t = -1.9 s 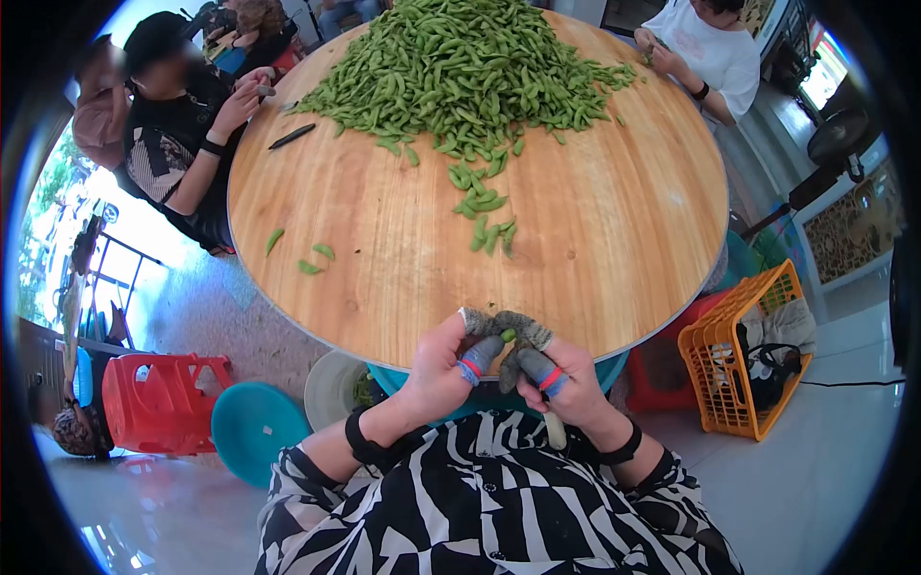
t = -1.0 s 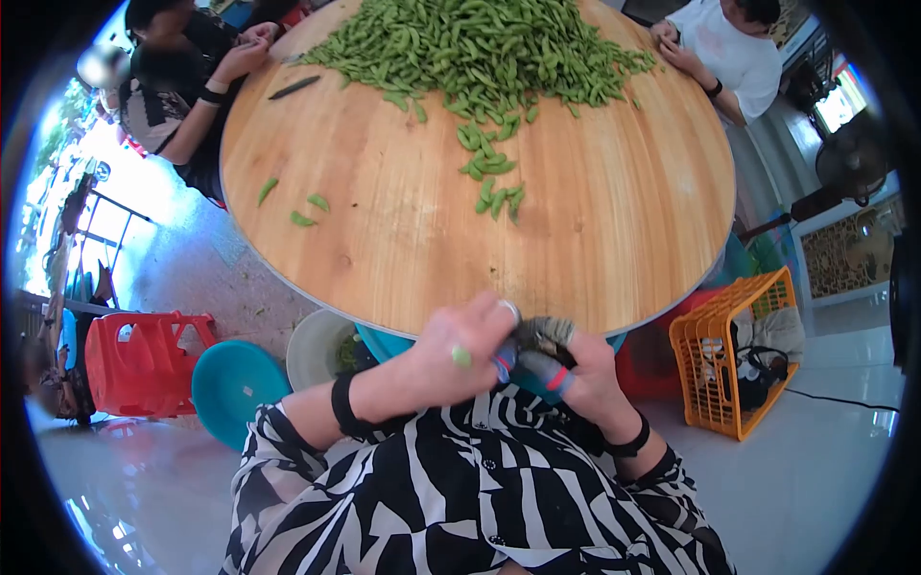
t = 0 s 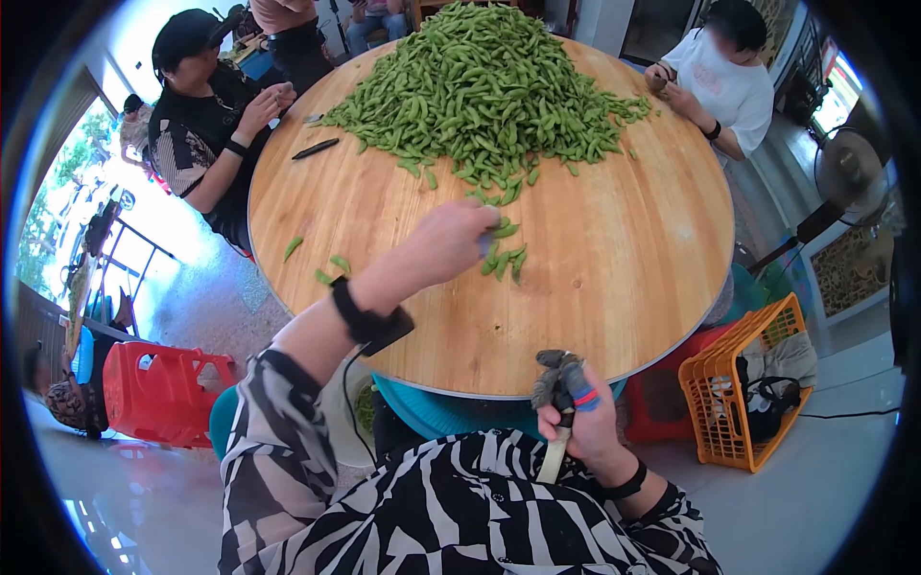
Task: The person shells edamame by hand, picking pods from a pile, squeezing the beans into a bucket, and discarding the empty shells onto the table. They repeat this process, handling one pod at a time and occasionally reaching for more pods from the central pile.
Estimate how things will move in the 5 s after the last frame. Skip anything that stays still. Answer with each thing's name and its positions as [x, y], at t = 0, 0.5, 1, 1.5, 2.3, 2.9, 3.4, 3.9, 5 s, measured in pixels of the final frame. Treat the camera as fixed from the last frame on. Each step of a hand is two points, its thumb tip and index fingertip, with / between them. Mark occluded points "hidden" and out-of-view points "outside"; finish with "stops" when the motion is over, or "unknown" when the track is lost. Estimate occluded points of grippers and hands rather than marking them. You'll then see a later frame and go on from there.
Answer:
small knife with cream handle: [557, 448] [561, 445] [547, 418] [550, 428] [538, 409] [561, 438] [549, 420] [549, 426] [553, 440]
green edamame pod: hidden hidden [525, 317] [520, 333] [489, 382] hidden hidden hidden hidden
green edamame pod: hidden hidden [444, 215] [444, 215] [444, 215] [448, 198] [519, 318] [524, 331] [520, 343]
left hand: [483, 236]/[487, 228] [457, 227]/[457, 216] [515, 324]/[513, 297] [510, 339]/[504, 311] [474, 387]/[483, 368] [433, 214]/[441, 206] [502, 323]/[504, 305] [510, 339]/[509, 318] [509, 354]/[514, 344]
right hand: [583, 363]/[548, 356] [565, 370]/[538, 357] [548, 339]/[525, 310] [538, 358]/[521, 327] [521, 420]/[524, 386] [538, 384]/[526, 360] [551, 342]/[530, 313] [545, 351]/[525, 323] [549, 357]/[522, 344]

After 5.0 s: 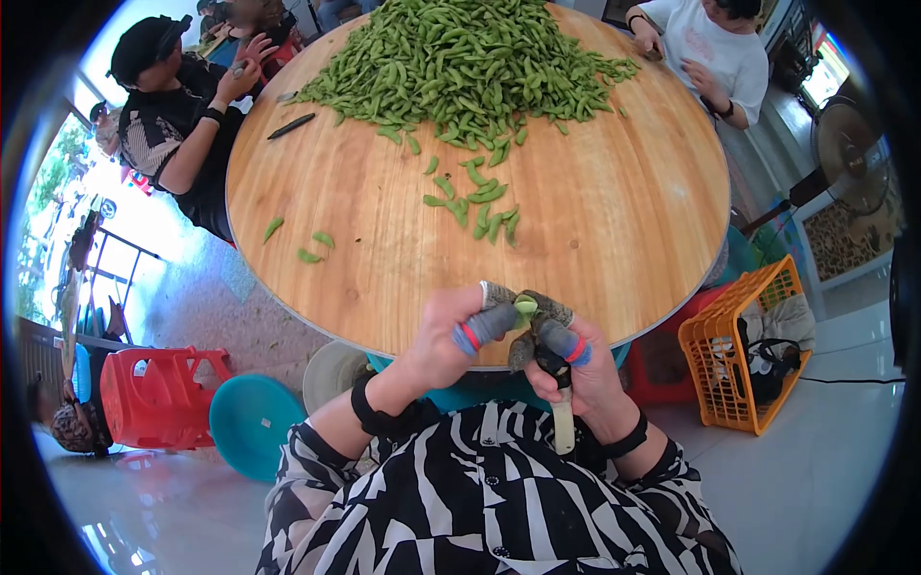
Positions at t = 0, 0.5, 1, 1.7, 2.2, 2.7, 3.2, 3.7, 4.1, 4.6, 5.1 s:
small knife with cream handle: [563, 411] [574, 376] [574, 407] [576, 411] [569, 384] [554, 396] [564, 398] [558, 408] [555, 404] [574, 378] [572, 400]
green edamame pod: [524, 309] [519, 347] [515, 380] hidden hidden hidden hidden hidden hidden hidden hidden
green edamame pod: hidden hidden hidden hidden [511, 253] [524, 299] [533, 308] [530, 308] [529, 303] [533, 317] [436, 279]
left hand: [510, 322]/[515, 310] [513, 332]/[517, 343] [521, 358]/[511, 378] [407, 148]/[412, 137] [500, 254]/[499, 239] [513, 307]/[502, 267] [513, 310]/[514, 284] [488, 327]/[510, 303] [502, 319]/[517, 301] [515, 314]/[513, 325] [527, 356]/[526, 356]
right hand: [554, 323]/[523, 310] [527, 343]/[525, 318] [532, 374]/[527, 352] [558, 342]/[536, 325] [570, 304]/[546, 277] [550, 320]/[523, 293] [552, 324]/[525, 303] [548, 318]/[524, 305] [546, 319]/[524, 298] [522, 333]/[526, 304] [539, 354]/[534, 343]

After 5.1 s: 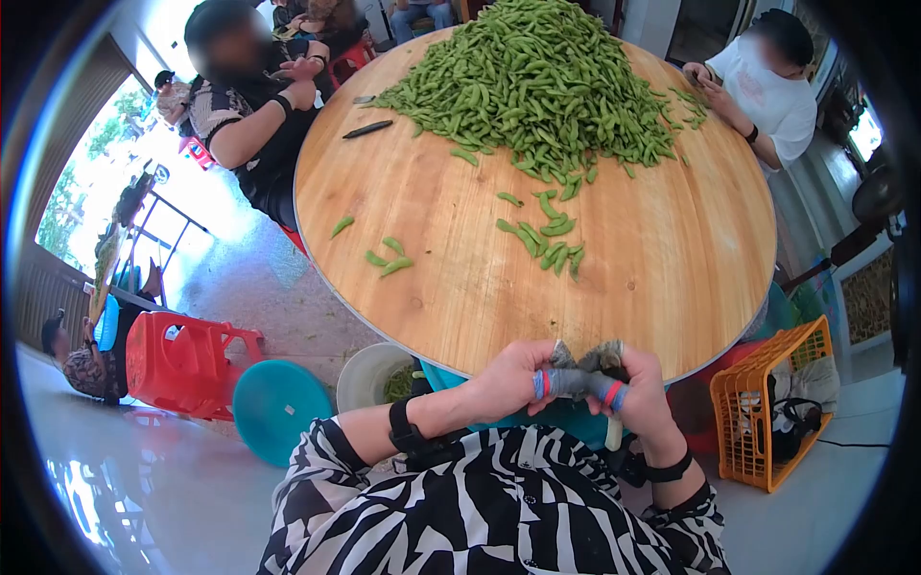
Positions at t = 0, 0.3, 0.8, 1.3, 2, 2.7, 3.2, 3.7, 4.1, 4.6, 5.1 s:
green edamame pod: [506, 302] [463, 279] hidden hidden hidden hidden hidden hidden hidden hidden hidden
green edamame pod: hidden hidden hidden hidden [599, 321] [586, 338] [581, 356] [575, 375] [575, 376] [575, 378] [575, 393]
left hand: [580, 385]/[577, 385] [459, 283]/[458, 274] [421, 219]/[429, 205] [536, 208]/[527, 193] [580, 326]/[581, 302] [571, 320]/[571, 312] [575, 354]/[575, 351] [561, 355]/[570, 371] [561, 360]/[553, 374] [559, 383]/[552, 376] [555, 411]/[557, 395]
right hand: [589, 385]/[586, 374] [568, 416]/[567, 406] [629, 360]/[598, 355] [627, 361]/[601, 344] [615, 347]/[594, 319] [611, 349]/[586, 334] [586, 361]/[588, 351] [585, 374]/[586, 361] [572, 379]/[578, 360] [573, 393]/[573, 374] [580, 403]/[578, 386]

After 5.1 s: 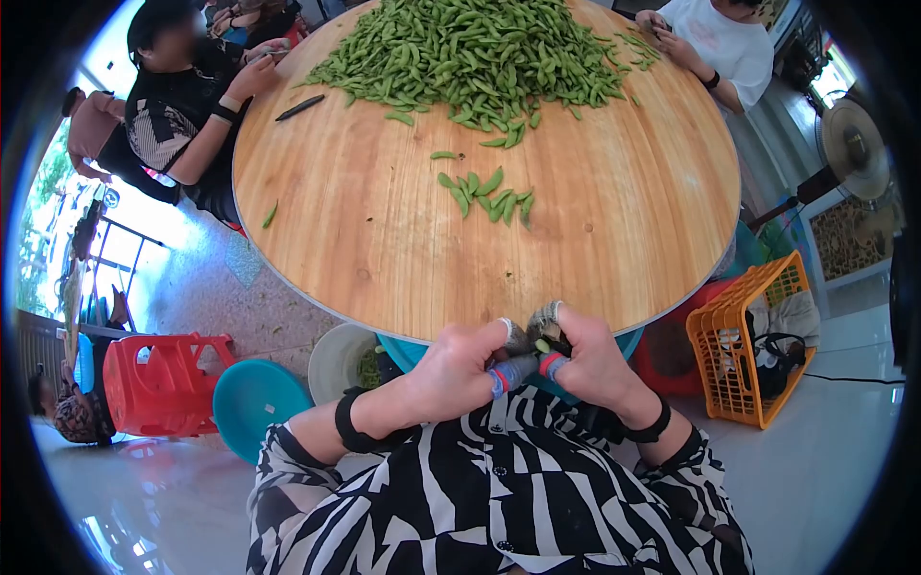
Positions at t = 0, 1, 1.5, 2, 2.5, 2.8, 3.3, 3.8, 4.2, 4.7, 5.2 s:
small knife with cream handle: hidden [574, 398] [568, 398] [570, 398] [574, 395] hidden hidden hidden [598, 398] [589, 409] [589, 389]
green edamame pod: hidden [508, 314] [519, 300] [520, 304] [520, 314] [528, 324] [527, 283] [524, 248] [551, 359] hidden hidden
left hand: [521, 368]/[521, 351] [497, 321]/[508, 306] [509, 310]/[499, 270] [506, 313]/[493, 273] [504, 310]/[497, 270] [521, 321]/[522, 279] [525, 342]/[534, 311] [501, 245]/[507, 218] [531, 356]/[544, 330] [373, 234]/[367, 224] [439, 227]/[430, 210]
right hand: [548, 356]/[543, 339] [547, 333]/[532, 291] [547, 326]/[521, 291] [544, 329]/[520, 296] [539, 340]/[521, 299] [527, 351]/[530, 307] [538, 354]/[560, 336] [545, 352]/[542, 337] [569, 339]/[566, 332] [538, 370]/[531, 365] [583, 324]/[556, 303]

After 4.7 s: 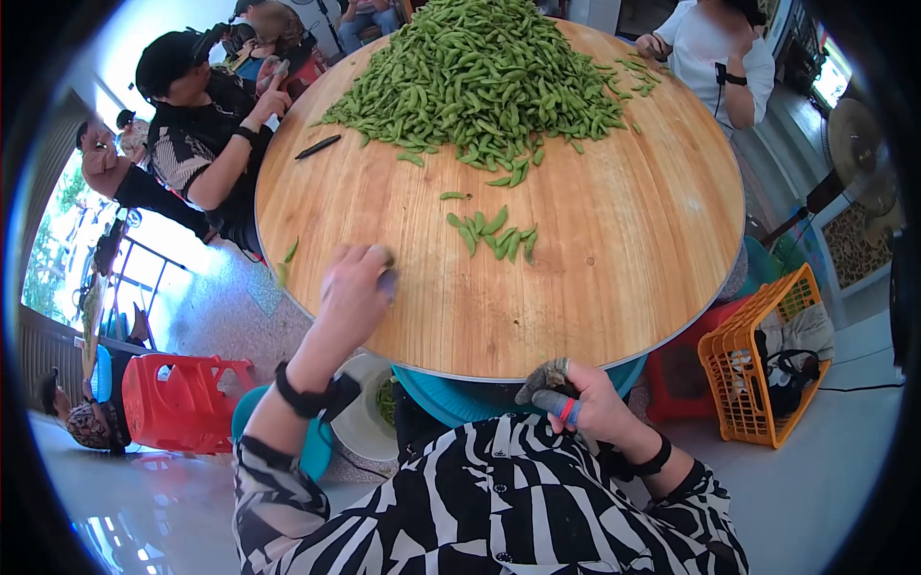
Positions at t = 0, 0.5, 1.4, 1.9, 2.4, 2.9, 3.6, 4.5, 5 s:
small knife with cream handle: [587, 436] [586, 416] [566, 418] [567, 415] [577, 416] [572, 422] hidden [606, 405] [661, 398]
green edamame pod: [468, 240] [459, 252] [526, 323] [528, 328] [533, 329] [532, 324] [543, 365] [561, 344] hidden
left hand: [385, 273]/[379, 264] [447, 265]/[439, 249] [519, 338]/[516, 320] [520, 339]/[514, 318] [519, 340]/[520, 319] [525, 336]/[523, 319] [527, 353]/[526, 362] [544, 352]/[552, 337] [294, 286]/[294, 265]
right hand: [538, 399]/[532, 394] [579, 355]/[554, 335] [553, 340]/[523, 321] [548, 349]/[528, 319] [561, 334]/[532, 330] [560, 335]/[530, 332] [532, 382]/[541, 360] [611, 345]/[608, 336] [656, 343]/[646, 327]

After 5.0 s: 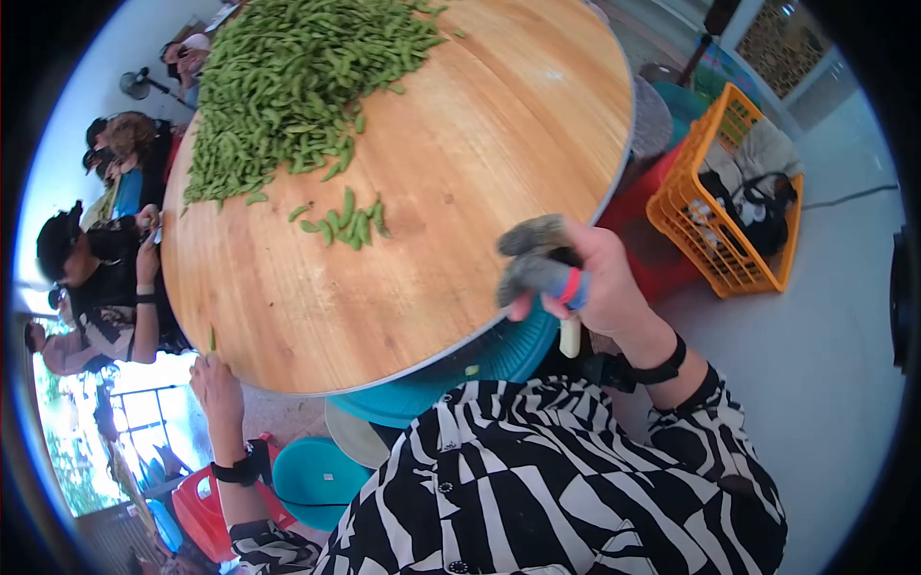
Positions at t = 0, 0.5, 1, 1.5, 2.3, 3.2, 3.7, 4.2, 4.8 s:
small knife with cream handle: [570, 329] [539, 339] [502, 367] [494, 368] [455, 381] [456, 383] [474, 388] [474, 369] [473, 385]
green edamame pod: hidden hidden hidden [292, 223] [374, 286] [384, 301] [397, 324] hidden hidden
left hand: [225, 368]/[216, 350] [445, 330]/[421, 259] [265, 236]/[261, 227] [284, 231]/[279, 225] [370, 300]/[355, 277] [376, 312]/[347, 279] [373, 320]/[367, 299] [377, 338]/[386, 313] [415, 365]/[407, 333]
right hand: [526, 268]/[511, 251] [549, 225]/[504, 237] [477, 254]/[439, 268] [456, 278]/[429, 279] [409, 300]/[379, 283] [410, 311]/[381, 296] [417, 311]/[396, 327] [408, 342]/[403, 327] [438, 367]/[443, 345]

